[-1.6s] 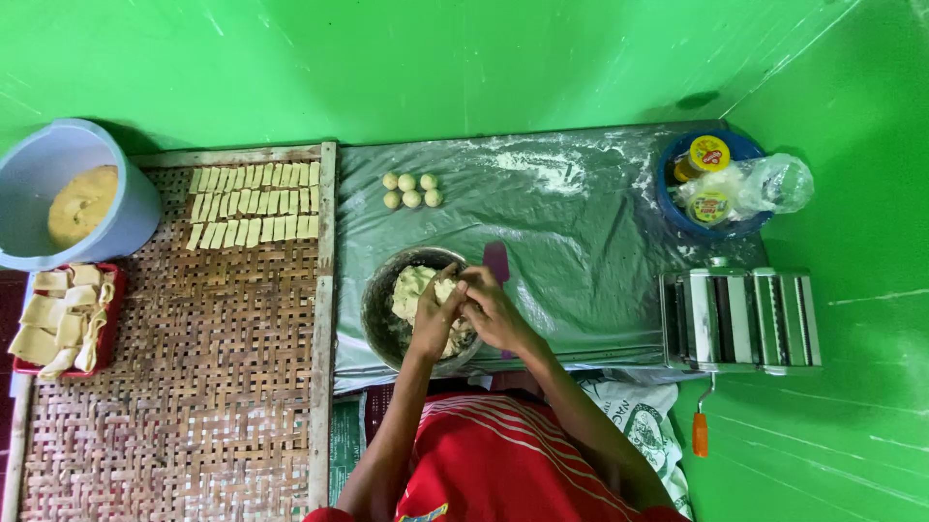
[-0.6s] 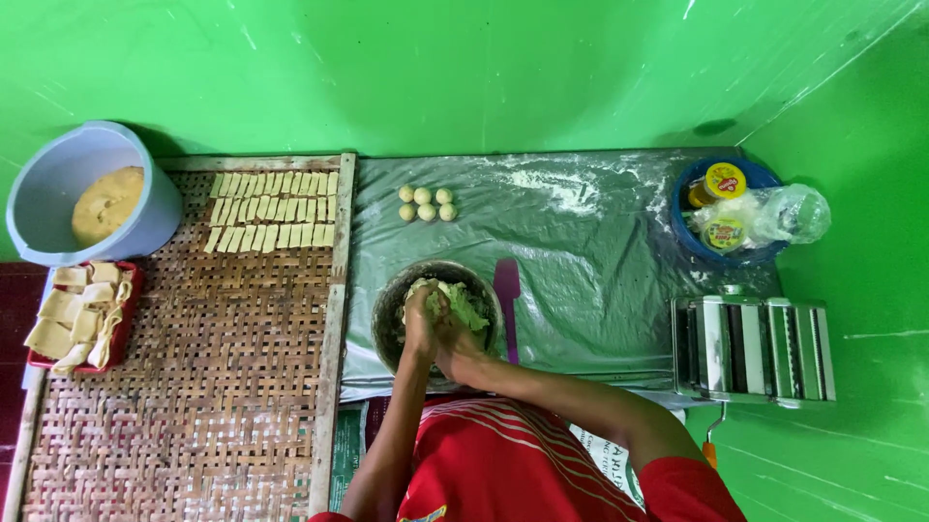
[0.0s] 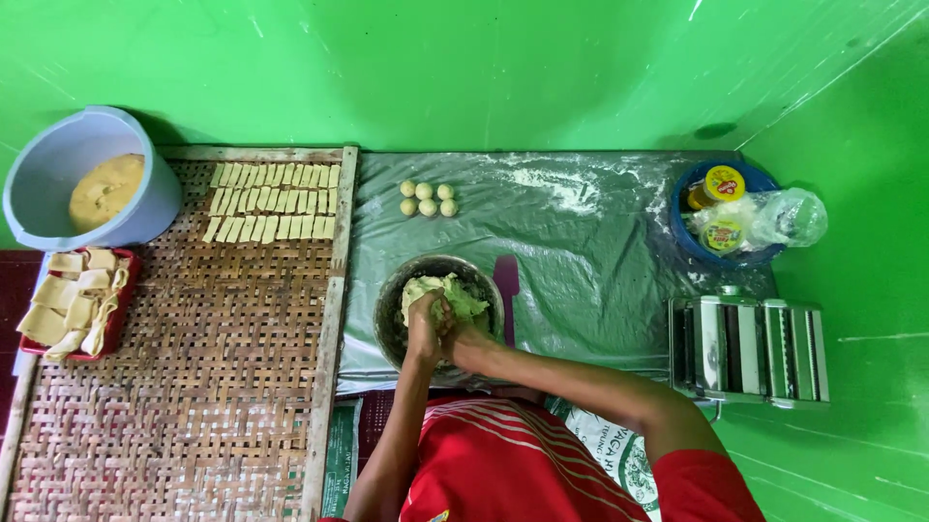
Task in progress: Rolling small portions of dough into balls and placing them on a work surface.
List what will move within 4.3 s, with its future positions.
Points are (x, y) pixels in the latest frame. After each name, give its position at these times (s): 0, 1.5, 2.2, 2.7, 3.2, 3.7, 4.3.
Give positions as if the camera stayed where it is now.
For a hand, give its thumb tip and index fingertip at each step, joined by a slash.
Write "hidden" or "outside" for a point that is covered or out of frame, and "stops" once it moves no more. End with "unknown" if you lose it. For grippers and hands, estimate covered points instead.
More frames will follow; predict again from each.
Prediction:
small dough ball: (433, 304) (465, 314) (460, 318) (478, 318) (472, 316) (473, 315) (465, 312)
left hand: (443, 290)/(449, 309) (452, 305)/(463, 276) (461, 290)/(475, 312) (482, 305)/(488, 307) (478, 291)/(474, 311) (485, 297)/(481, 335) (474, 286)/(478, 276)
right hand: (449, 345)/(454, 344) (479, 319)/(487, 308) (475, 329)/(479, 321) (486, 320)/(477, 292) (472, 316)/(478, 308) (474, 318)/(475, 318) (483, 328)/(483, 313)

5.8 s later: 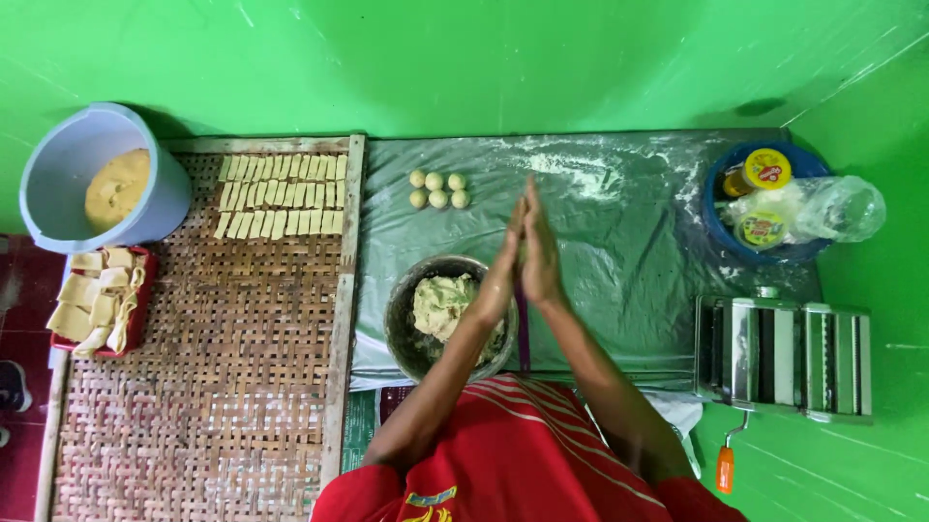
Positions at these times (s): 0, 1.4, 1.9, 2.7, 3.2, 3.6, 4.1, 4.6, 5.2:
small dough ball: (521, 251) (524, 284) (507, 315) (495, 301) (469, 308) (485, 290) (461, 270) (458, 242) (458, 235)
left hand: (519, 225)/(524, 196) (520, 317)/(529, 247) (484, 302)/(491, 252) (488, 275)/(492, 235) (468, 280)/(458, 232) (469, 263)/(458, 217) (436, 230)/(434, 208) (464, 233)/(474, 228) (463, 226)/(449, 216)
right hand: (529, 216)/(525, 180) (560, 238)/(544, 197) (530, 261)/(530, 219) (505, 285)/(506, 239) (465, 315)/(467, 252) (493, 258)/(486, 228) (477, 249)/(453, 216) (493, 215)/(494, 209) (459, 247)/(459, 217)

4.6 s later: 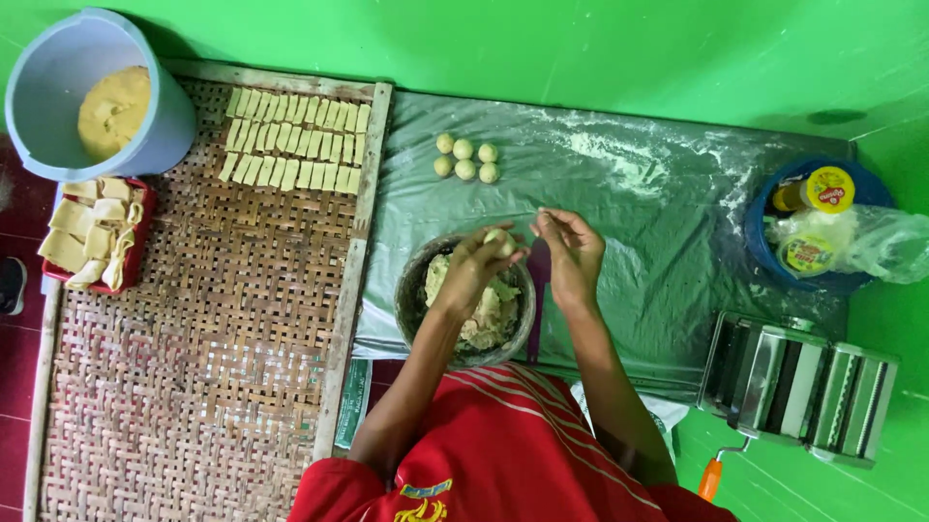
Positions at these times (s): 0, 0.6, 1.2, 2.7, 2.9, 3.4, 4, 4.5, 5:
small dough ball: (498, 242) (501, 239) (514, 156) (513, 166) stops
small dough ball: hidden hidden hidden hidden hidden hidden hidden (494, 323) (499, 294)
left hand: (505, 233)/(515, 225) (507, 228)/(490, 207) (482, 238)/(488, 232) (482, 273)/(482, 259) (482, 281)/(490, 270) (482, 278)/(487, 267) (483, 276)/(488, 270) (486, 279)/(488, 273) (502, 282)/(506, 251)
right hand: (540, 218)/(543, 211) (500, 253)/(504, 218) (513, 165)/(518, 145) (468, 323)/(488, 282) (467, 322)/(490, 277) (485, 312)/(478, 289) (490, 324)/(485, 305) (496, 322)/(493, 325) (503, 307)/(506, 275)

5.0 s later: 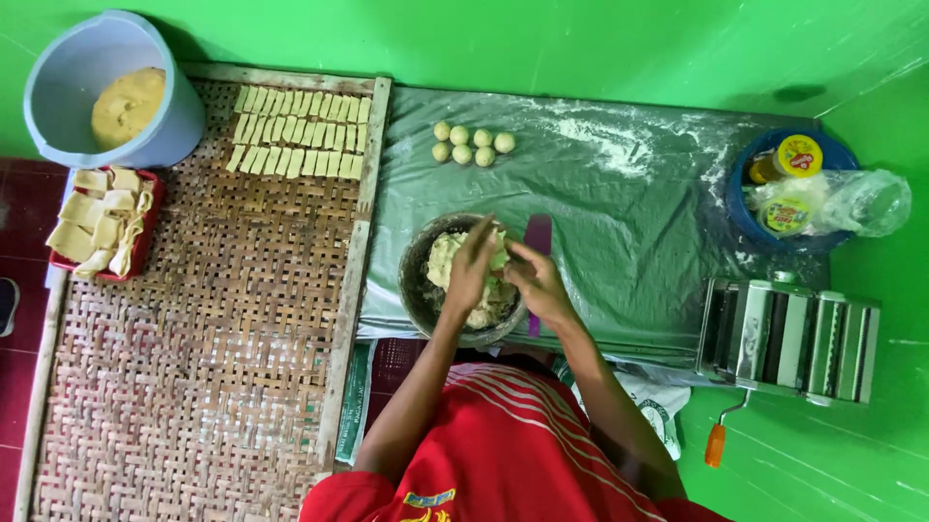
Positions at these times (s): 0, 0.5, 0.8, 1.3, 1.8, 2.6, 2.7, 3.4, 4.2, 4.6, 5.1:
metal mixing bowl: (464, 278) (464, 278) (464, 278) (464, 278) (464, 278) (467, 287) (467, 286) (474, 289) (442, 263) stops
small dough ball: (498, 255) (490, 267) (460, 253) (452, 251) (432, 262) (423, 262) (424, 261) (436, 257) (501, 252) (485, 248) (472, 255)
left hand: (502, 233)/(503, 211) (498, 247)/(505, 263) (465, 233)/(464, 261) (448, 228)/(459, 231) (431, 245)/(440, 240) (423, 246)/(426, 247) (423, 246)/(427, 249) (443, 251)/(441, 244) (450, 212)/(466, 207) (477, 231)/(493, 213) (444, 222)/(474, 260)
right hand: (502, 272)/(503, 244) (500, 281)/(502, 264) (498, 295)/(493, 282) (462, 301)/(457, 300) (443, 291)/(442, 293) (448, 293)/(435, 288) (447, 290)/(441, 289) (465, 295)/(456, 293) (520, 244)/(507, 240) (495, 257)/(495, 243) (514, 238)/(501, 238)

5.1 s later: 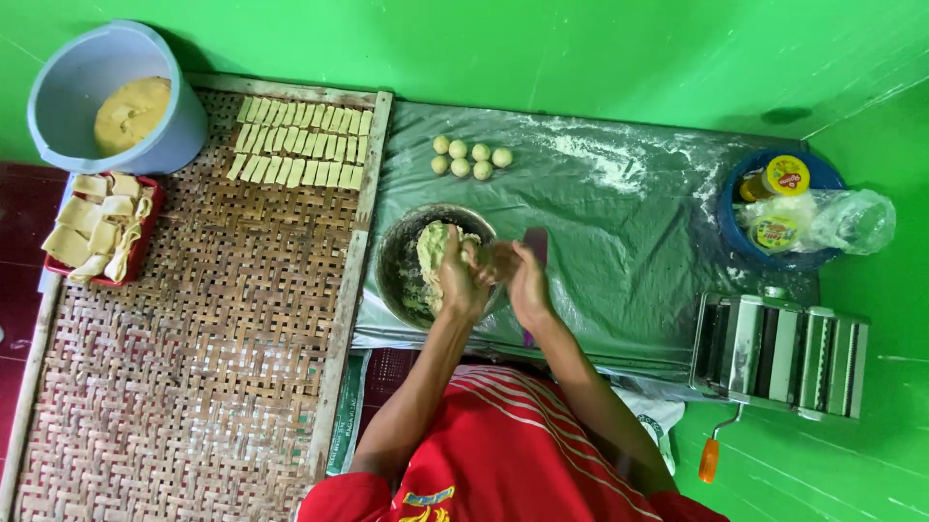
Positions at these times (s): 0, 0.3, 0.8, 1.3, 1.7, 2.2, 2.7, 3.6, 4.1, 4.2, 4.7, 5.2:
small dough ball: (472, 257) (499, 273) (511, 265) (479, 246) (435, 229) (438, 246) (442, 244) (443, 243) (441, 252) (444, 250) (450, 258) (465, 262)
left hand: (445, 224)/(474, 262) (463, 236)/(486, 270) (493, 243)/(505, 270) (486, 231)/(481, 231) (460, 216)/(435, 201) (459, 246)/(454, 235) (457, 247)/(453, 240) (462, 242)/(458, 240) (472, 246)/(474, 227) (475, 244)/(481, 227) (445, 232)/(465, 248) (469, 241)/(476, 227)
right hand: (513, 240)/(500, 241) (510, 234)/(489, 242) (525, 230)/(506, 217) (511, 236)/(505, 231) (457, 307)/(465, 279) (475, 300)/(481, 293) (470, 304)/(474, 300) (472, 290)/(465, 284) (466, 266)/(468, 259) (462, 258)/(466, 254) (463, 256)/(468, 243) (462, 247)/(461, 229)

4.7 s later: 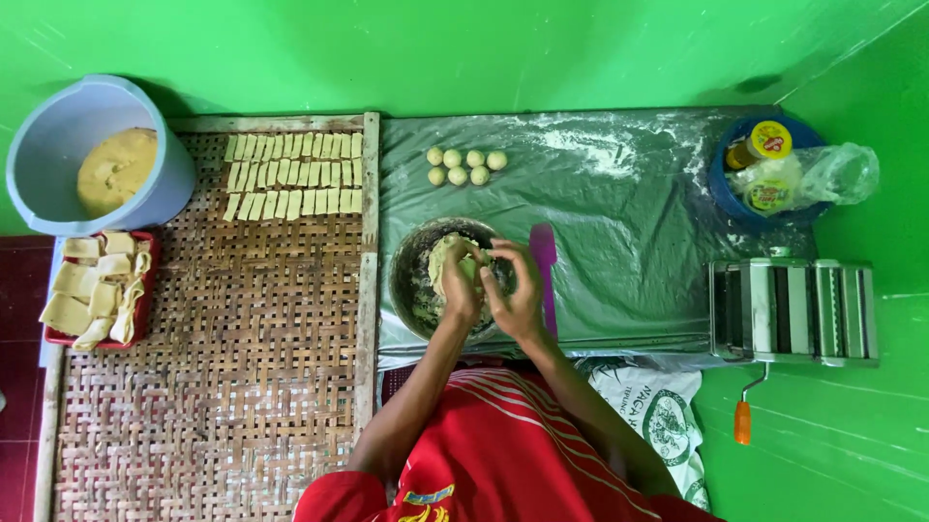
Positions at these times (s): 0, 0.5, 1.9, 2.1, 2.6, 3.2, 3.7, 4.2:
small dough ball: (470, 268) (486, 270) (483, 269) (516, 255) (533, 261) (523, 252) (515, 241) (459, 221)
left hand: (460, 242)/(481, 256) (488, 249)/(491, 234) (462, 215)/(454, 172) (523, 237)/(507, 189) (533, 251)/(525, 204) (517, 237)/(501, 185) (523, 240)/(516, 199) (443, 188)/(479, 219)
right hand: (486, 264)/(489, 251) (482, 256)/(479, 238) (493, 281)/(489, 235) (527, 250)/(512, 207) (572, 216)/(546, 174) (555, 200)/(527, 169) (575, 183)/(547, 159) (526, 191)/(520, 194)

